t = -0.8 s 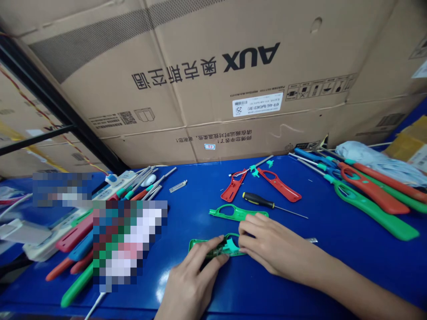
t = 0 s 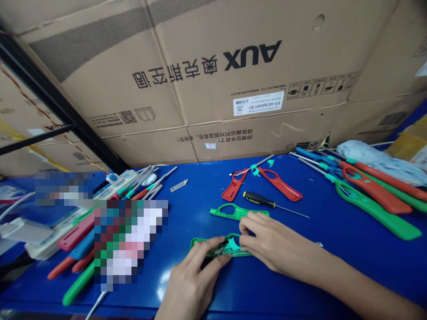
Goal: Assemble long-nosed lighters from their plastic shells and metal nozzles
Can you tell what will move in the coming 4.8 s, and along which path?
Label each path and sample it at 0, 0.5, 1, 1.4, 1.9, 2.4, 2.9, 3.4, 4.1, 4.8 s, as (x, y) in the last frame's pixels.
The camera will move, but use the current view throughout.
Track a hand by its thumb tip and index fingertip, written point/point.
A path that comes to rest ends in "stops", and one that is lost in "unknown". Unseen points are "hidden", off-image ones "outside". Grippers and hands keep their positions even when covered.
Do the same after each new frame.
green lighter body with metal nozzle: (226, 246) (224, 246) (224, 246) (224, 246) (231, 245) (229, 243) (228, 243) (227, 243) (230, 241) (236, 238)
left hand: (217, 260)/(230, 255) (216, 260)/(231, 255) (219, 258)/(227, 255) (213, 260)/(234, 247) (213, 263)/(234, 247) (212, 260)/(233, 244) (212, 260)/(233, 244) (209, 261)/(232, 243) (215, 258)/(232, 244) (239, 278)/(247, 240)
right hand: (247, 242)/(251, 250) (246, 246)/(247, 252) (251, 253)/(243, 255) (248, 257)/(238, 257) (249, 224)/(238, 227) (244, 241)/(247, 246) (246, 244)/(248, 250) (251, 246)/(247, 253) (245, 230)/(237, 228) (247, 225)/(237, 221)

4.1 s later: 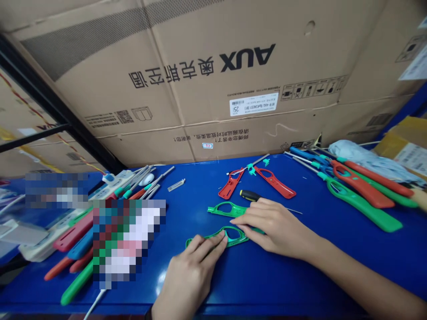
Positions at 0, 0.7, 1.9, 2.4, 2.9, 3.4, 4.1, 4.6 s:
green lighter body with metal nozzle: (227, 237) (233, 235) (228, 239) (228, 239) (224, 239) (224, 242) (217, 241) (216, 242)
green lighter shell cover: (234, 211) (234, 211) (227, 201) (215, 189) (222, 235) (222, 237) (216, 237) (215, 238)
left hand: (212, 254)/(229, 240) (236, 273)/(243, 236) (223, 214)/(224, 216) (226, 208)/(221, 188) (223, 246)/(222, 228) (223, 252)/(219, 228) (201, 255)/(204, 233) (199, 257)/(204, 235)
right hand: (241, 226)/(233, 225) (243, 221)/(233, 218) (245, 211)/(244, 213) (247, 216)/(244, 218) (258, 203)/(255, 205) (240, 226)/(236, 224) (237, 242)/(235, 237) (236, 244)/(234, 240)

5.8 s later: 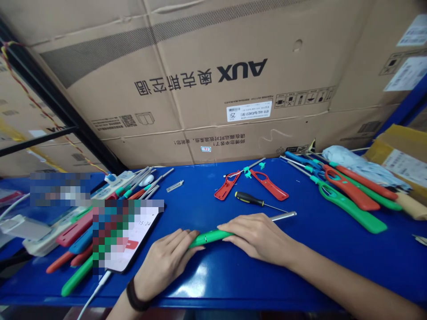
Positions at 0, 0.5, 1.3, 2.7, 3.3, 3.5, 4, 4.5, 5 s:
green lighter body with metal nozzle: (212, 238) (217, 242) (224, 236) (204, 232) (213, 237) (217, 236) stops
green lighter shell cover: (211, 236) (216, 240) (222, 235) (202, 231) (211, 236) (215, 234) stops
black and yellow screwdriver: (255, 201) (255, 201) (247, 197) (254, 200) (243, 197) (247, 198) (248, 198) (246, 198) (244, 202)
left hand: (200, 248)/(201, 237) (214, 243)/(209, 247) (208, 224)/(204, 240) (189, 217)/(181, 233) (192, 210)/(192, 225) (191, 198)/(186, 205) (211, 188)/(209, 187) (209, 190)/(208, 192) (188, 217)/(192, 218)
right hand: (227, 239)/(218, 231) (225, 226)/(231, 232) (246, 201)/(248, 197) (234, 227)/(231, 227) (239, 203)/(238, 212) (245, 197)/(244, 196) (249, 202)/(249, 198) (247, 202)/(246, 199) (245, 206)/(244, 203)

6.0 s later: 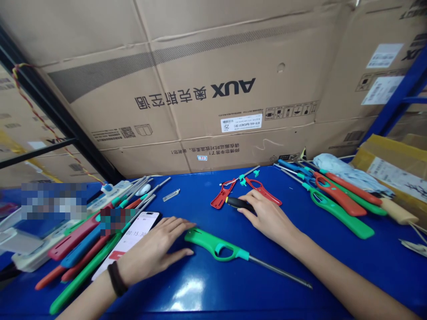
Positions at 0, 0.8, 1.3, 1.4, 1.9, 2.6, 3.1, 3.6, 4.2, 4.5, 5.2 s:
green lighter body with metal nozzle: (214, 245) (262, 247) (262, 247) (263, 248) (263, 247) (270, 257) stops
green lighter shell cover: (212, 244) (261, 246) (260, 246) (261, 246) (261, 246) (268, 255) stops
black and yellow screwdriver: (241, 204) (242, 197) (241, 199) (242, 198) (241, 201) (247, 211) (253, 213) (246, 216) (252, 209) stops
left hand: (191, 246)/(198, 229) (243, 249)/(243, 230) (242, 248)/(243, 230) (242, 248)/(244, 230) (243, 248)/(243, 229) (251, 261)/(249, 238) stops
right hand: (241, 208)/(238, 203) (237, 204)/(239, 190) (236, 207)/(237, 193) (237, 206)/(239, 192) (235, 210)/(241, 197) (251, 200)/(237, 201) (252, 212)/(245, 205) (253, 206)/(242, 207) (260, 192)/(247, 201) (258, 194)/(244, 198) (257, 196)/(244, 200)

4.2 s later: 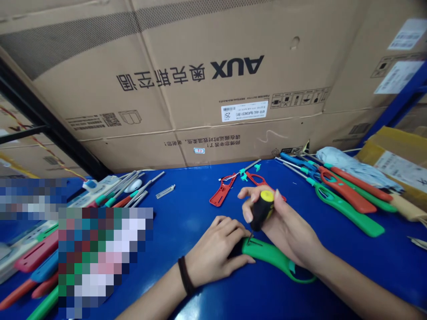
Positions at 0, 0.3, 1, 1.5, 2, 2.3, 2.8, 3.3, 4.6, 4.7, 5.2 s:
black and yellow screwdriver: (262, 211) (261, 209) (261, 208) (263, 212) (257, 214) (264, 210) (265, 212) (268, 215) (265, 219) (262, 222) (259, 223)
right hand: (275, 192)/(258, 202) (272, 194)/(254, 198) (270, 197)/(253, 201) (268, 203)/(258, 199) (267, 203)/(252, 206) (274, 195)/(254, 202) (268, 206)/(258, 203) (279, 199)/(263, 209) (266, 213)/(254, 214) (270, 205)/(248, 224) (268, 209)/(247, 226)

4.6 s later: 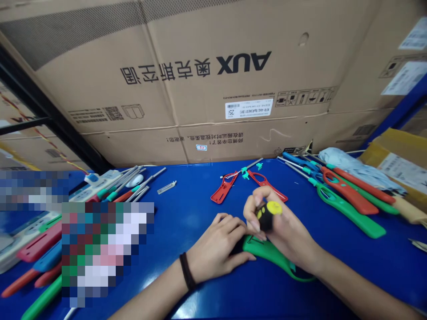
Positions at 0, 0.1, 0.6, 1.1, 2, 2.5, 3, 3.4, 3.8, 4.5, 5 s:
green lighter body with metal nozzle: (275, 256) (275, 257) (275, 257) (275, 257) (276, 256) (278, 259) (226, 260) (191, 254) (79, 218) (116, 204) (116, 204)
green lighter shell cover: (273, 254) (273, 255) (273, 255) (273, 255) (274, 254) (276, 258) (223, 259) (188, 255) (76, 220) (115, 205) (115, 205)
black and yellow screwdriver: (268, 217) (264, 219) (262, 221) (260, 225) (260, 219) (261, 223) (294, 194) (296, 183) (248, 219) (257, 215) (257, 215)
red lighter shell with wired nozzle: (223, 190) (223, 190) (223, 190) (223, 190) (223, 190) (223, 190) (223, 190) (223, 190) (223, 190) (225, 188) (180, 226)
left hand: (258, 260)/(256, 238) (258, 261)/(256, 238) (258, 260)/(254, 238) (257, 260)/(254, 239) (258, 261)/(254, 238) (254, 261)/(250, 242) (219, 276)/(209, 246) (184, 260)/(179, 248) (73, 222)/(54, 232) (224, 195)/(219, 190) (177, 231)/(176, 219)
right hand: (271, 210)/(258, 211) (275, 202)/(252, 221) (273, 206)/(250, 222) (272, 212)/(253, 224) (270, 206)/(249, 217) (264, 222)/(263, 213) (293, 184)/(284, 178) (282, 175)/(281, 167) (246, 224)/(235, 213) (272, 191)/(270, 181) (269, 189)/(268, 177)

